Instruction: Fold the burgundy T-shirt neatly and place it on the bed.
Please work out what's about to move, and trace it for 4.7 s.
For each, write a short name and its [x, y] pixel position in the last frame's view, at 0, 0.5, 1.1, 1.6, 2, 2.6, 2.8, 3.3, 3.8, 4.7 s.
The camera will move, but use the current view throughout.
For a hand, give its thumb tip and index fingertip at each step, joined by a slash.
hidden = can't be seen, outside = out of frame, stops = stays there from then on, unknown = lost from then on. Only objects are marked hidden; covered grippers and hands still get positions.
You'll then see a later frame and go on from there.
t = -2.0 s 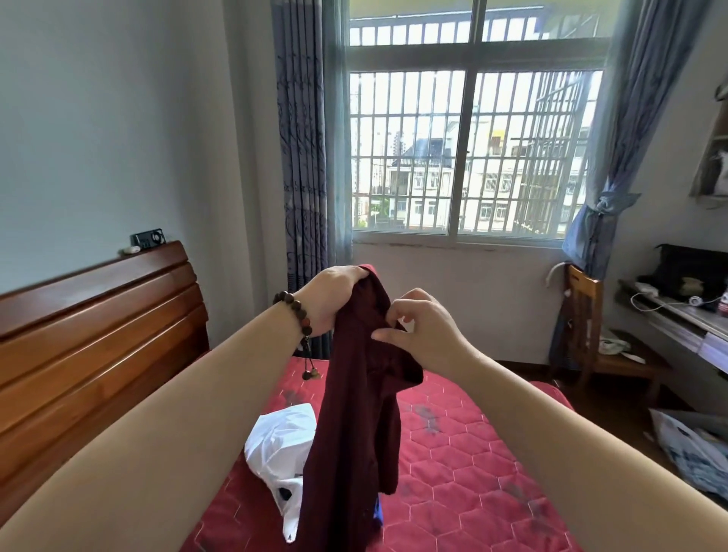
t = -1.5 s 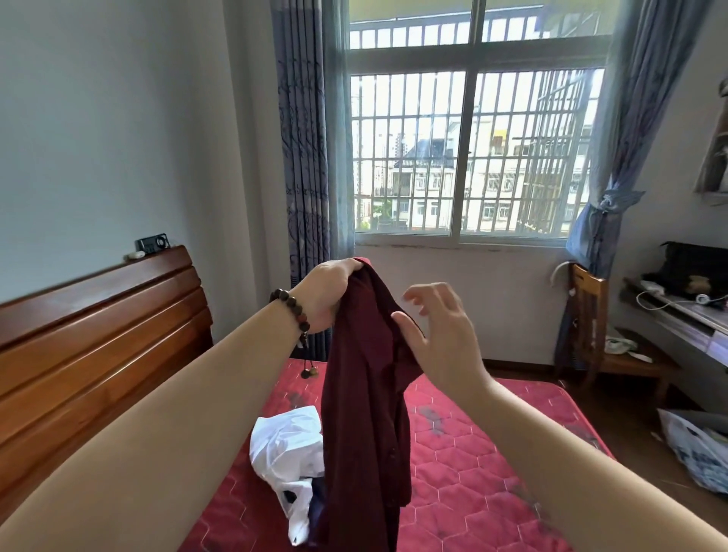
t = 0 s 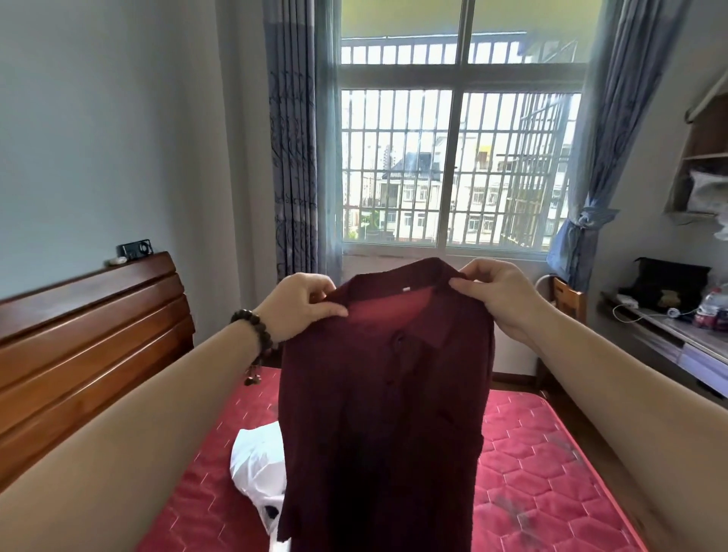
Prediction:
burgundy collared T-shirt: [384, 421] [398, 426] [410, 429] [400, 445] [393, 440] [420, 430] [419, 424] [404, 447] [399, 460] [393, 465]
left hand: [345, 310]/[333, 308] [334, 284]/[337, 300] [372, 293]/[365, 305] [423, 331]/[409, 314] [409, 321]/[402, 307] [375, 371]/[368, 372] [366, 361]/[362, 364] [359, 375]/[357, 365] [354, 365]/[358, 365] [362, 378]/[335, 380]
right hand: [447, 283]/[454, 285] [460, 286]/[456, 287] [462, 291]/[468, 295] [428, 288]/[413, 302] [413, 318]/[408, 302] [443, 295]/[431, 297] [456, 277]/[445, 280] [462, 314]/[451, 314] [469, 347]/[452, 342] [453, 331]/[457, 334]

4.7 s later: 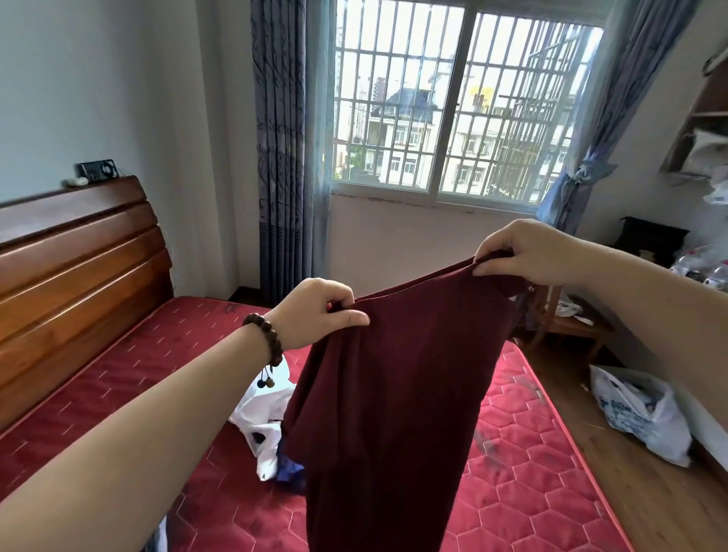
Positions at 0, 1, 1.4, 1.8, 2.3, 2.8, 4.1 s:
burgundy collared T-shirt: [398, 404] [449, 368] [463, 381] [470, 424] outside outside outside
left hand: [369, 318]/[340, 318] [385, 382]/[380, 385] [357, 421]/[350, 418] [318, 380]/[317, 379] outside outside [339, 521]/[336, 520]
right hand: [470, 273]/[473, 276] [480, 232]/[459, 218] [546, 248]/[527, 230] [681, 335]/[664, 319] outside outside [441, 483]/[441, 460]

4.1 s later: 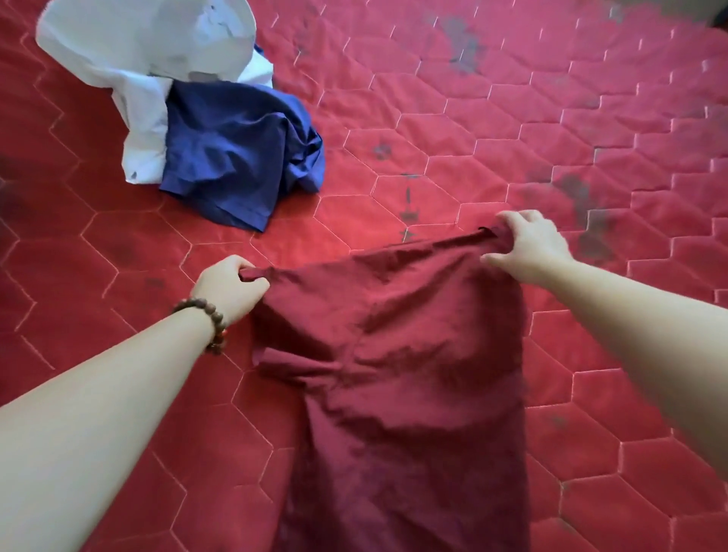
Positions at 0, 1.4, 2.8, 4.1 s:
left hand: [265, 279]/[259, 275] [395, 334]/[390, 294] outside/[367, 491] outside/[360, 522]
right hand: [480, 261]/[496, 223] [420, 288]/[422, 267] [380, 531]/[384, 480] outside/[389, 530]

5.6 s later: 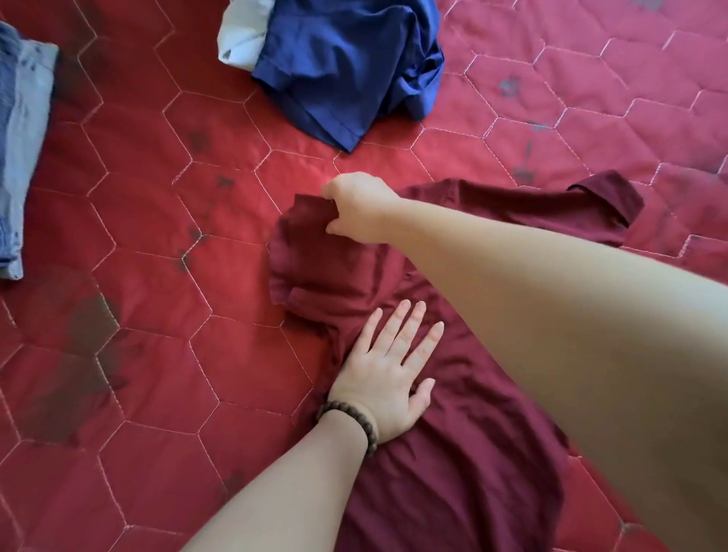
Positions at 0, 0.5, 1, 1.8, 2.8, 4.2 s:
burgundy collared T-shirt: [461, 364] [458, 386] [437, 394] [442, 389] [466, 366] [430, 388]
left hand: [426, 380]/[429, 325] [432, 383]/[424, 335] [370, 384]/[368, 308] [402, 368]/[406, 344] [420, 370]/[442, 330] [417, 425]/[422, 353]
right hand: [329, 224]/[325, 197] [532, 318]/[471, 308] [475, 351]/[438, 307] [486, 294]/[485, 274] [443, 231]/[444, 191] [488, 352]/[523, 314]

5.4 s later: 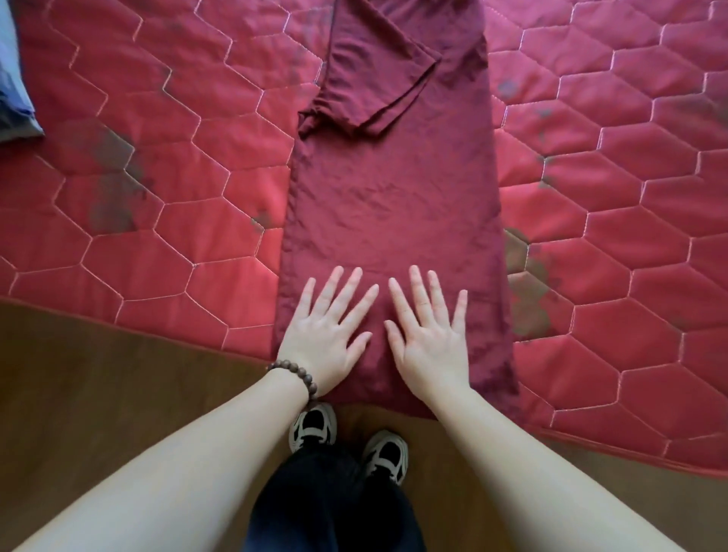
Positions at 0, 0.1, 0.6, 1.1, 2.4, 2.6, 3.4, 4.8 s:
burgundy collared T-shirt: [398, 188] [398, 188] [399, 196] [403, 204] [405, 207] [407, 202] [393, 194] [398, 209]
left hand: [368, 332]/[371, 287] [354, 341]/[357, 297] [281, 375]/[310, 332] [277, 352]/[286, 343] [317, 362]/[302, 341] [338, 346]/[324, 348] [263, 331]/[255, 326] [355, 333]/[359, 283]
right hand: [390, 321]/[396, 281] [394, 331]/[401, 291] [405, 378]/[412, 330] [349, 365]/[342, 347] [436, 312]/[418, 274] [452, 322]/[433, 290] [388, 335]/[378, 306] [405, 339]/[406, 296]

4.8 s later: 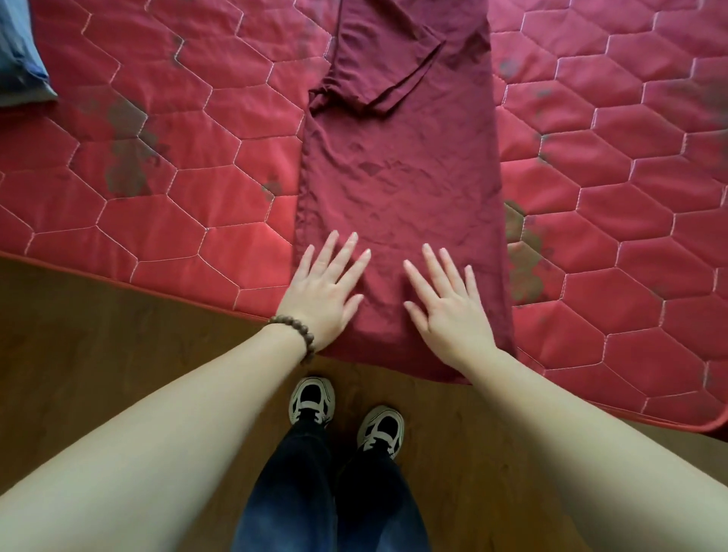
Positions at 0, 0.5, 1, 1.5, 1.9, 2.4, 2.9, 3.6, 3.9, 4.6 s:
burgundy collared T-shirt: [404, 176] [408, 177] [415, 97] [404, 96] [401, 162] [406, 164] [408, 98] [408, 82] [407, 97] [401, 103]
left hand: [361, 295]/[365, 248] [292, 289]/[350, 266] [326, 165]/[338, 162] [337, 159]/[333, 160] [320, 235]/[321, 244] [320, 146]/[314, 164] [309, 7]/[326, 11] outside [361, 25]/[353, 3] [395, 126]/[389, 101]
right hand: [407, 302]/[408, 262] [527, 327]/[474, 288] [501, 173]/[496, 180] [473, 160]/[468, 169] [465, 240]/[463, 251] [489, 142]/[483, 182] [504, 28]/[504, 21] outside [462, 17]/outside [400, 117]/[401, 85]

